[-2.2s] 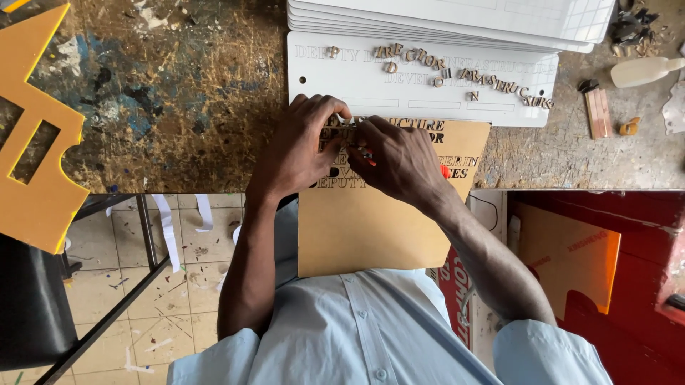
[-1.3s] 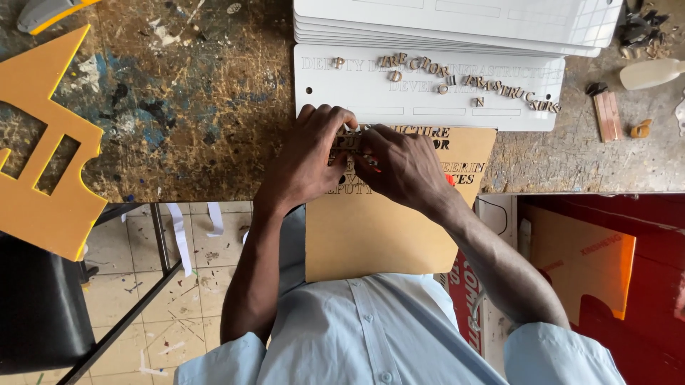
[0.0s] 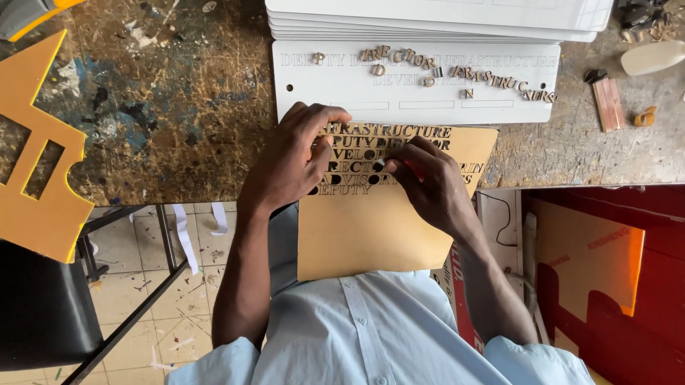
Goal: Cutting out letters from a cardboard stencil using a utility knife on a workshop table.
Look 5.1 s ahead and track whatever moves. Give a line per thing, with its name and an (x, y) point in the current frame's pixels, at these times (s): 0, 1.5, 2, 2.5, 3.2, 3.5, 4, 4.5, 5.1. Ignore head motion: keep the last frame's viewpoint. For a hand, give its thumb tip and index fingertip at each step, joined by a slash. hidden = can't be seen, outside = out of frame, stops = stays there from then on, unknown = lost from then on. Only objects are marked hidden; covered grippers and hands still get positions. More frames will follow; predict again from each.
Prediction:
red utility knife: (412, 171) (398, 181) (381, 168) (374, 163) (379, 159) (379, 151) (450, 173) (392, 149) (384, 205)
left hand: (323, 141)/(349, 118) (314, 141)/(331, 119) (340, 145)/(335, 122) (341, 149)/(336, 120) (341, 148)/(337, 120) (337, 143)/(341, 121) (335, 144)/(340, 121) (343, 145)/(346, 145) (333, 141)/(346, 129)
right hand: (388, 163)/(382, 161) (372, 165)/(379, 168) (352, 157)/(365, 158) (350, 157)/(364, 154) (354, 152)/(368, 150) (353, 147)/(370, 142) (349, 149)/(364, 146) (371, 147)/(364, 138) (370, 197)/(367, 152)

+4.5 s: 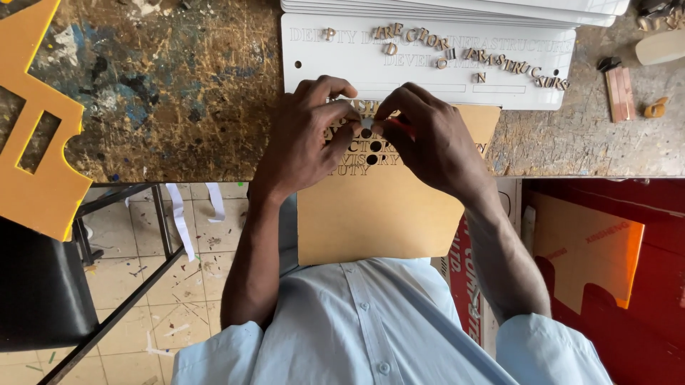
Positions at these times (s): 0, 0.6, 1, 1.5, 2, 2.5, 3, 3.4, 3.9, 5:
red utility knife: (405, 129) (393, 188) (382, 195) (383, 196) (385, 197) (393, 193) (389, 188) (384, 191) (383, 190) (428, 150)
left hand: (354, 125)/(357, 125) (344, 121)/(357, 108) (346, 121)/(359, 107) (342, 119)/(360, 101) (343, 121)/(362, 102) (341, 123)/(363, 95) (340, 124)/(361, 96) (342, 123)/(363, 96) (342, 123)/(362, 96) (373, 111)/(374, 95)
right hand: (383, 127)/(376, 117) (380, 180)/(378, 133) (361, 180)/(366, 147) (363, 174)/(368, 146) (366, 174)/(366, 146) (368, 164)/(371, 145) (366, 163)/(371, 133) (364, 166)/(366, 139) (364, 170)/(363, 138) (421, 151)/(413, 137)

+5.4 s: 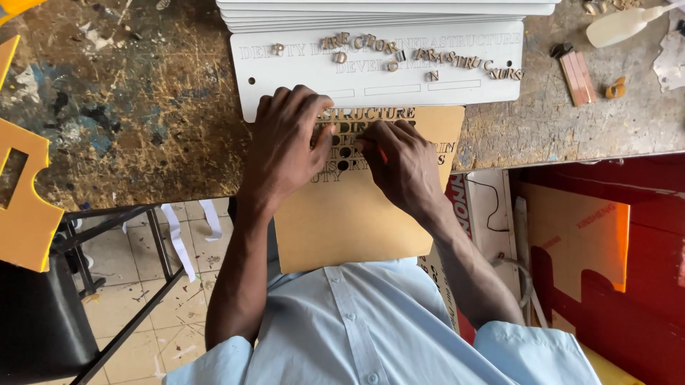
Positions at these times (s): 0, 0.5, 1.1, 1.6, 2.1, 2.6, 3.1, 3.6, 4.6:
red utility knife: (381, 153) (380, 152) (373, 146) (371, 146) (369, 145) (377, 146) (393, 126) (382, 163) (383, 180)
left hand: (329, 127)/(329, 107) (332, 134)/(327, 106) (334, 138)/(326, 105) (333, 136)/(327, 108) (333, 139)/(328, 106) (332, 138)/(327, 103) (347, 122)/(347, 122) (330, 111)/(335, 115) (335, 120)/(348, 99)
right hand: (357, 140)/(367, 146) (359, 144)/(367, 140) (346, 139)/(360, 139) (345, 137)/(360, 140) (343, 138)/(360, 139) (351, 140)/(362, 137) (359, 125)/(365, 122) (391, 174)/(368, 133) (359, 167)/(365, 150)

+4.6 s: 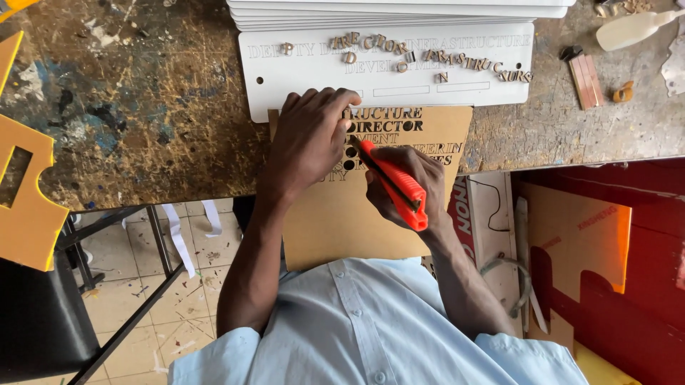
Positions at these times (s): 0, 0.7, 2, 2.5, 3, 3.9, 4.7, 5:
red utility knife: (393, 183) (408, 177) (400, 135) (388, 140) (395, 141) (390, 147) (397, 145) (469, 174)
left hand: (345, 122)/(359, 101) (342, 122)/(358, 101) (373, 127)/(367, 105) (356, 126)/(360, 101) (356, 130)/(361, 104) (357, 136)/(359, 103) stops
right hand: (369, 170)/(376, 153) (388, 165)/(399, 150) (397, 145)/(391, 130) (376, 141)/(386, 136) (373, 141)/(392, 135) (369, 146)/(389, 138) (373, 147)/(395, 144) (368, 144)/(397, 146)

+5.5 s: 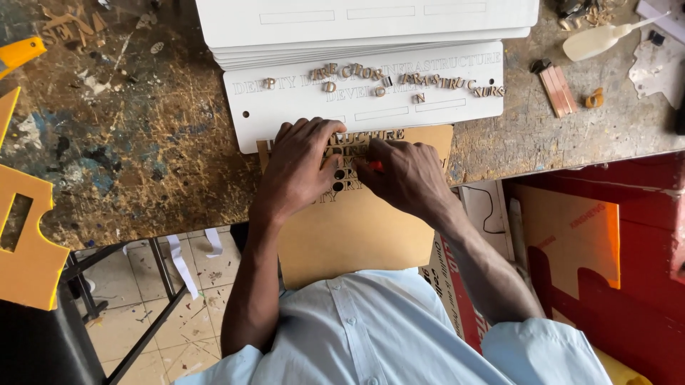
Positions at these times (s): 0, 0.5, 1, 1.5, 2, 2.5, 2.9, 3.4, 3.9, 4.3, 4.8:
red utility knife: (376, 166) (374, 167) (385, 169) (385, 174) (399, 191) (406, 199) (412, 206) (408, 172) (396, 201) (392, 205) (393, 208)
left hand: (337, 159)/(344, 130) (338, 158)/(344, 128) (337, 158)/(343, 129) (341, 158)/(342, 129) (337, 162)/(342, 129) (336, 160)/(343, 128) (348, 156)/(353, 153) (341, 136)/(349, 135) (338, 143)/(353, 128) stops
right hand: (349, 166)/(374, 164) (348, 168)/(374, 165) (360, 167)/(382, 166) (364, 168)/(382, 175) (355, 165)/(378, 173) (352, 170)/(370, 170) (364, 171)/(365, 165) (369, 173)/(370, 146) (362, 192)/(368, 167) (358, 193)/(360, 173) (359, 191)/(361, 174)

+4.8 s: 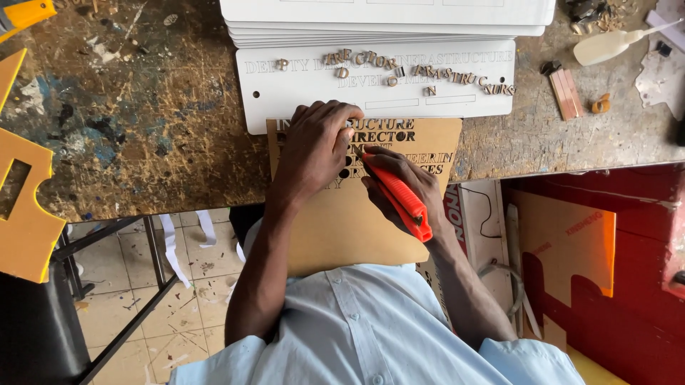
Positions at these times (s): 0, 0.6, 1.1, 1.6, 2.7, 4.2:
red utility knife: (399, 196) (385, 197) (382, 197) (403, 197) (395, 193) (414, 197)
right hand: (366, 178)/(369, 159) (356, 177)/(361, 159) (355, 176)/(361, 161) (368, 174)/(375, 159) (366, 172)/(366, 158) (384, 171)/(389, 157)

